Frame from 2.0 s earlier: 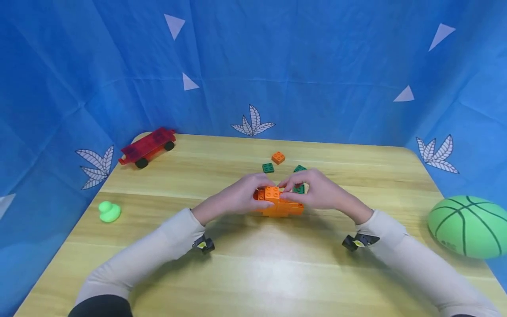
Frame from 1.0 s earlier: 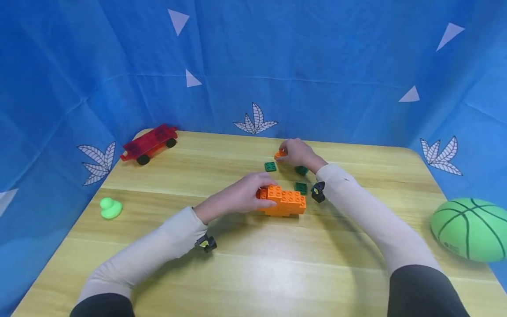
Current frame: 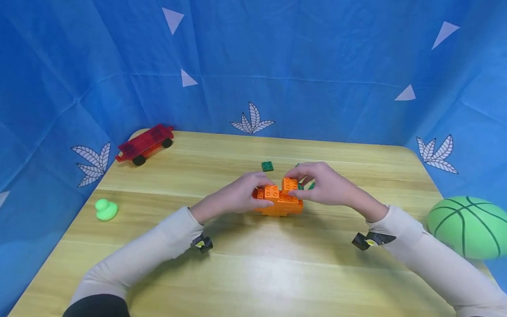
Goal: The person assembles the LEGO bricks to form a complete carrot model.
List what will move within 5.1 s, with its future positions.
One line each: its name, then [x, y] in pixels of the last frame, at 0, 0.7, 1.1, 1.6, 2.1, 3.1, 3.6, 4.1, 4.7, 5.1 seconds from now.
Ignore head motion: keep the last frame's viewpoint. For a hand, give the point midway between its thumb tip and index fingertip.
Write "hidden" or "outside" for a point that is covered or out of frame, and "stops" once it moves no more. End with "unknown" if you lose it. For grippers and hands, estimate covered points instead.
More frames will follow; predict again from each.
left hand: [276, 198] [276, 198] [276, 198] [277, 198] [278, 191] [256, 189] [255, 196] [252, 186] [288, 195] [284, 198]
right hand: [288, 186] [284, 194] [284, 195] [284, 196] [284, 196] [280, 197] [281, 201] [282, 200] [297, 187] [296, 185]

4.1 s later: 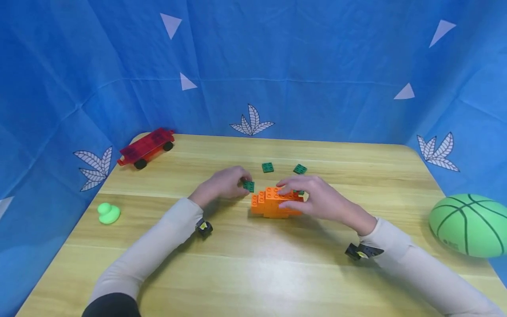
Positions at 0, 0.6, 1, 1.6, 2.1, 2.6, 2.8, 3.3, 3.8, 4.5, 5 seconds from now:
small green brick: hidden [299, 187] [298, 185] [300, 178] [294, 188] [293, 192] [293, 192] stops
left hand: [252, 187] [288, 196] [284, 198] [283, 199] [283, 199] [284, 200] [284, 200] [284, 200] [284, 200] [251, 177] [251, 185]
right hand: [281, 201] [297, 187] [296, 186] [302, 182] [294, 192] [292, 195] [292, 195] [291, 196] [291, 197] [283, 201] [282, 201]

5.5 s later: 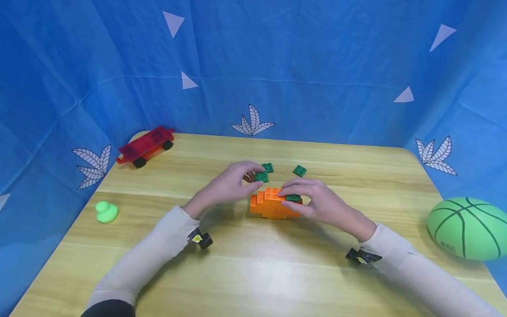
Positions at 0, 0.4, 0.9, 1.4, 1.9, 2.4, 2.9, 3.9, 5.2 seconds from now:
small green brick: [261, 177] [264, 188] stops
small green brick: [316, 192] [316, 192] [316, 192] [316, 192] [316, 192] [314, 190] [305, 175] [279, 190] [279, 193]
left hand: [265, 178] [269, 191] [269, 194] [272, 195] [276, 196] stops
right hand: [282, 202] [281, 202] [282, 202] [281, 202] [310, 185] [312, 192] [302, 178] [278, 193] [285, 177]

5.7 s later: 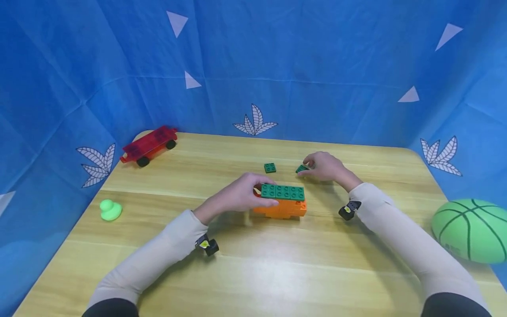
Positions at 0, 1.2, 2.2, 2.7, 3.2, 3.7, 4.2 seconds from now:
small green brick: [303, 168] [308, 188] [305, 191] [303, 191] [305, 195] hidden hidden
small green brick: [270, 167] [270, 167] [270, 167] [270, 167] [270, 167] [269, 168] [258, 162]
left hand: [279, 196] [290, 199] [290, 199] [285, 178] [275, 166] [272, 173] [265, 166]
right hand: [302, 169] [306, 191] [302, 198] [297, 195] [281, 197] [280, 199] [279, 191]

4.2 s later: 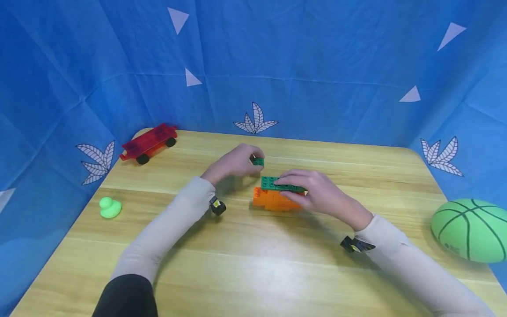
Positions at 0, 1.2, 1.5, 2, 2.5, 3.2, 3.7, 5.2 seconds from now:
orange LEGO carrot model: [280, 195] [278, 190] [279, 190] [279, 191] [279, 191] [280, 190] [281, 190] [278, 175]
small green brick: [268, 183] [270, 178] [272, 179] [271, 179] [271, 179] hidden hidden [265, 154]
small green brick: [281, 187] [282, 182] [283, 182] [283, 182] [283, 182] [281, 180] [282, 182] [278, 155]
small green brick: hidden hidden hidden hidden hidden [302, 179] [303, 179] [298, 152]
small green brick: [258, 161] [261, 173] [264, 174] [262, 173] [262, 174] hidden hidden [257, 151]
left hand: [265, 165] [269, 176] [271, 177] [268, 176] [270, 177] [286, 182] [287, 184] [264, 170]
right hand: [279, 190] [278, 185] [278, 185] [278, 185] [278, 185] [294, 182] [295, 184] [294, 176]

